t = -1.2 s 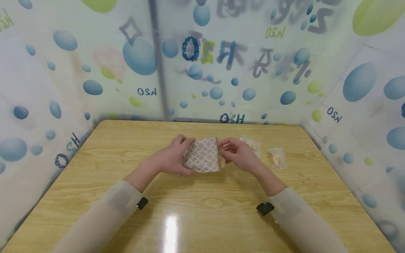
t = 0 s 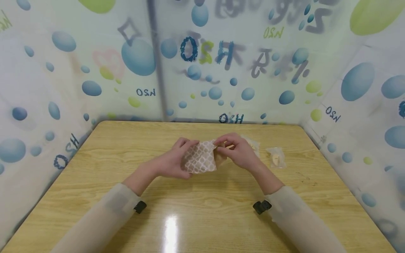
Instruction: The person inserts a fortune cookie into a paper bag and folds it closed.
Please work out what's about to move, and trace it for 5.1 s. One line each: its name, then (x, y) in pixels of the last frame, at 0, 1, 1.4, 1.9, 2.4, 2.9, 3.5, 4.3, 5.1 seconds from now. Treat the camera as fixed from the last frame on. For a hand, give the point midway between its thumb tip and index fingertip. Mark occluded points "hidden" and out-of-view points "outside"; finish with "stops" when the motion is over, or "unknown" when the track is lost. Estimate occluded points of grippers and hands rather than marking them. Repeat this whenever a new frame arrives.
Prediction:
fortune cookie in clear wrapper: (276, 159) (276, 159) (276, 159) (276, 159) (276, 159) (276, 159) (275, 159) (243, 145) (221, 149)
right hand: (212, 146) (212, 139) (211, 151) (217, 149) (266, 147) (272, 155) (269, 153) (239, 140) (220, 142)

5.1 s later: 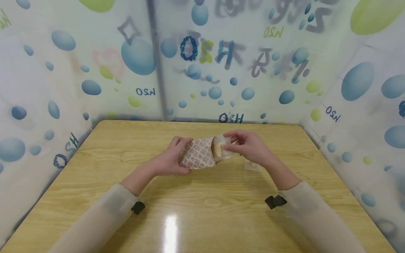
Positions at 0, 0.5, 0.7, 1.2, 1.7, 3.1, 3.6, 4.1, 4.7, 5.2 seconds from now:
fortune cookie in clear wrapper: (252, 165) (252, 165) hidden hidden hidden (252, 161) (251, 163) (247, 155) (232, 147) (222, 151)
right hand: (220, 142) (218, 145) (217, 145) (218, 145) (214, 149) (248, 159) (247, 161) (244, 152) (232, 143) (224, 145)

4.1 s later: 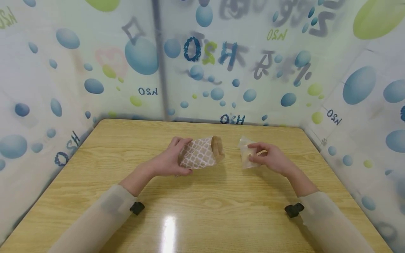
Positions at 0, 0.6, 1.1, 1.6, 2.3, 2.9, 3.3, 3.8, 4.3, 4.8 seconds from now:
fortune cookie in clear wrapper: (249, 156) (234, 148) (224, 151) (225, 152) (223, 153) (221, 153) (221, 153) (222, 154) hidden hidden
right hand: (246, 153) (234, 144) (226, 146) (224, 148) (221, 150) (229, 146) (226, 148) (220, 150) (217, 152) (222, 154)

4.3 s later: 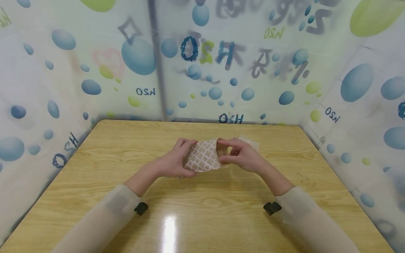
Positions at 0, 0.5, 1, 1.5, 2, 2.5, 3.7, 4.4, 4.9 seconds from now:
fortune cookie in clear wrapper: (251, 143) (251, 143) (251, 143) (247, 145) (245, 146) (241, 154) (222, 150) (220, 148) (220, 147)
right hand: (215, 151) (220, 153) (240, 144) (246, 139) (244, 146) (239, 152) (223, 145) (218, 144) (221, 148)

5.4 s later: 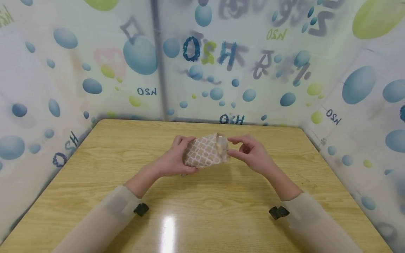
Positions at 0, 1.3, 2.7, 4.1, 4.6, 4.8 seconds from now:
patterned brown paper bag: (204, 151) (205, 149) (209, 144) (215, 156) stops
left hand: (193, 154) (193, 152) (198, 150) (200, 158) (200, 154) (199, 153)
right hand: (225, 147) (223, 145) (218, 145) (220, 157) stops

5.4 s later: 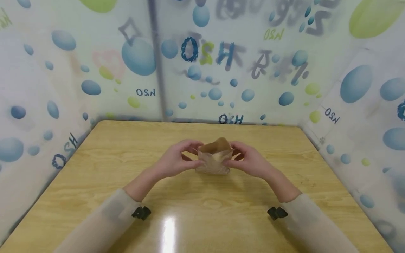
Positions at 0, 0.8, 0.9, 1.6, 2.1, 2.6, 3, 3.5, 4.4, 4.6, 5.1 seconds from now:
patterned brown paper bag: (214, 158) (212, 159) (212, 159) (211, 162) (211, 162) (210, 165) (210, 168) (210, 169) (212, 178) (212, 181) (212, 184)
right hand: (219, 158) (227, 159) (227, 159) (223, 159) (219, 153) (217, 155) (219, 158) (218, 157) (218, 158) (218, 159) (216, 156)

